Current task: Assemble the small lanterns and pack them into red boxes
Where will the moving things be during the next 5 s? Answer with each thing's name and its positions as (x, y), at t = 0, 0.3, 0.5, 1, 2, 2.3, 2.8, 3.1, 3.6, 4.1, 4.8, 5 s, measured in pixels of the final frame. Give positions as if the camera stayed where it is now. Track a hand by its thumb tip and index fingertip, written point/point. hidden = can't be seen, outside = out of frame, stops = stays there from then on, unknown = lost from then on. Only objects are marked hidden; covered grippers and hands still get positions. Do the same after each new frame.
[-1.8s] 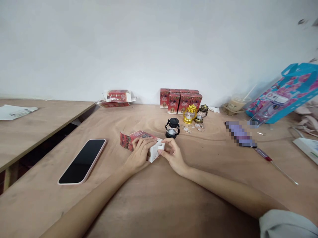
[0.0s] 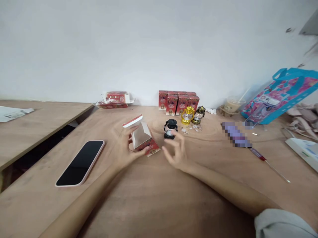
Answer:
red lantern box: (144, 139) (147, 145) (149, 146) (150, 151) (154, 144) (156, 145) (154, 150) (155, 152) (156, 150) (157, 137) (164, 105) (163, 105)
small black lantern: (171, 129) (170, 129) (175, 123) (152, 129) (152, 140) (157, 146) (154, 145) (155, 146) hidden hidden hidden hidden
left hand: (148, 148)/(137, 128) (150, 150)/(133, 133) (152, 152)/(136, 135) (156, 154)/(145, 137) (155, 153)/(138, 133) (154, 157)/(151, 142) (155, 158)/(145, 131) (155, 157)/(148, 135) (157, 158)/(155, 140) unknown
right hand: (164, 148)/(162, 139) (165, 134)/(171, 119) (181, 120)/(182, 111) (154, 131)/(156, 106) (166, 125)/(161, 121) (163, 132)/(161, 113) (155, 136)/(150, 126) (155, 139)/(149, 131) (160, 145)/(152, 140) (156, 144)/(153, 133) (162, 107)/(161, 96) (148, 111)/(143, 92)

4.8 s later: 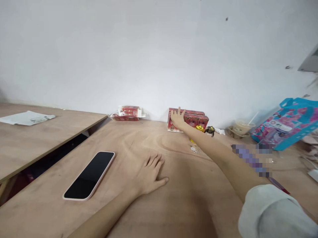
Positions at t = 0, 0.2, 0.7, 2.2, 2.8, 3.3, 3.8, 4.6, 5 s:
small gold lantern: (200, 130) (200, 130) (200, 130) (197, 134) (170, 162) (174, 150) (174, 149) (182, 154) (181, 158)
stack of flattened red boxes: (128, 113) (128, 113) (125, 114) (146, 145) stops
left hand: (167, 181)/(164, 162) (167, 181)/(164, 162) (168, 182)/(167, 163) (167, 178)/(170, 171) (174, 174)/(170, 161) (180, 157)/(175, 150) (179, 157)/(174, 149) (180, 156)/(178, 141) (182, 166)/(183, 147)
right hand: (172, 123)/(172, 113) (158, 126)/(156, 109) (131, 119)/(138, 109) (196, 131)/(196, 127) (182, 153)/(179, 146) (192, 148)/(192, 149) (194, 155)/(191, 152) (183, 168)/(180, 157) (186, 169)/(182, 156)

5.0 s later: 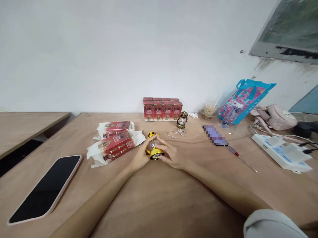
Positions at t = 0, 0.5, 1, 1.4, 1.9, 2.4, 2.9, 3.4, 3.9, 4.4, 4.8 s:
small gold lantern: (155, 147) (149, 142) stops
silver button battery: hidden hidden hidden (171, 134) (153, 143) (152, 142) hidden hidden hidden hidden hidden
silver button battery: hidden hidden hidden hidden hidden hidden hidden (164, 130) (150, 142) (152, 141) hidden
left hand: (158, 153)/(157, 136) (152, 149)/(149, 132) stops
right hand: (160, 156)/(156, 145) (175, 136)/(172, 132) (172, 137)/(170, 136) (172, 136)/(171, 138) (157, 149)/(151, 151) (164, 140)/(158, 137) (169, 133)/(168, 135) (164, 130)/(164, 132) (152, 143)/(149, 146) (158, 141)/(152, 138) (177, 130)/(174, 130)

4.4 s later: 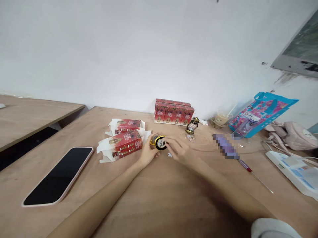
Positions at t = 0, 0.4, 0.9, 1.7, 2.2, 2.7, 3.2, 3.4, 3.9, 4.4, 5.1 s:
silver button battery: hidden hidden hidden (177, 139) (161, 142) (161, 141) hidden hidden hidden hidden hidden
right hand: (170, 144)/(164, 140) (186, 135)/(184, 134) (182, 138)/(182, 138) (177, 139)/(178, 140) (164, 144)/(162, 146) (164, 145)/(160, 145) (160, 150)/(157, 142) (168, 148)/(163, 139) (183, 144)/(180, 137) (171, 160)/(169, 156) (171, 155)/(170, 153)

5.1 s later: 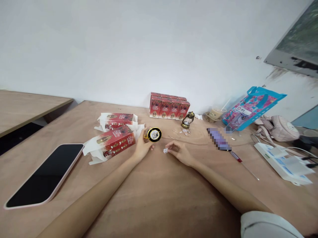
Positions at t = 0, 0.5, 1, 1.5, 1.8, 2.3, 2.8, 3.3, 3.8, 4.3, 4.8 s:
small white battery cover: (165, 151) (163, 149) (155, 134) (152, 134) (150, 132) (153, 134) (154, 134) (154, 139) (158, 144) (157, 139) (155, 137)
right hand: (167, 150)/(166, 147) (163, 148)/(165, 148) (156, 133)/(154, 134) (155, 139)/(150, 134) (155, 143)/(152, 130) (182, 131)/(180, 132) (166, 134)/(163, 132) (162, 142)/(160, 142) (165, 148)/(163, 148) (176, 129)/(172, 128) (182, 131)/(181, 132)

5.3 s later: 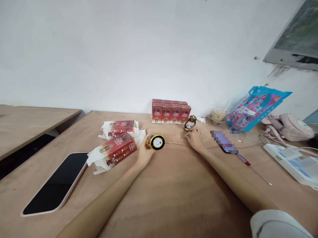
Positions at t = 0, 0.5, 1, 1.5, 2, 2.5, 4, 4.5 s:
tiny screw: hidden hidden hidden (182, 146) (182, 145) (166, 144) (162, 145) (160, 144)
right hand: (186, 136)/(185, 137) (190, 136)/(187, 136) (192, 142)/(188, 141) (182, 145)/(184, 145) (182, 146)/(184, 146) (170, 146)/(167, 147) (165, 146)/(160, 148) (163, 152)/(156, 150)

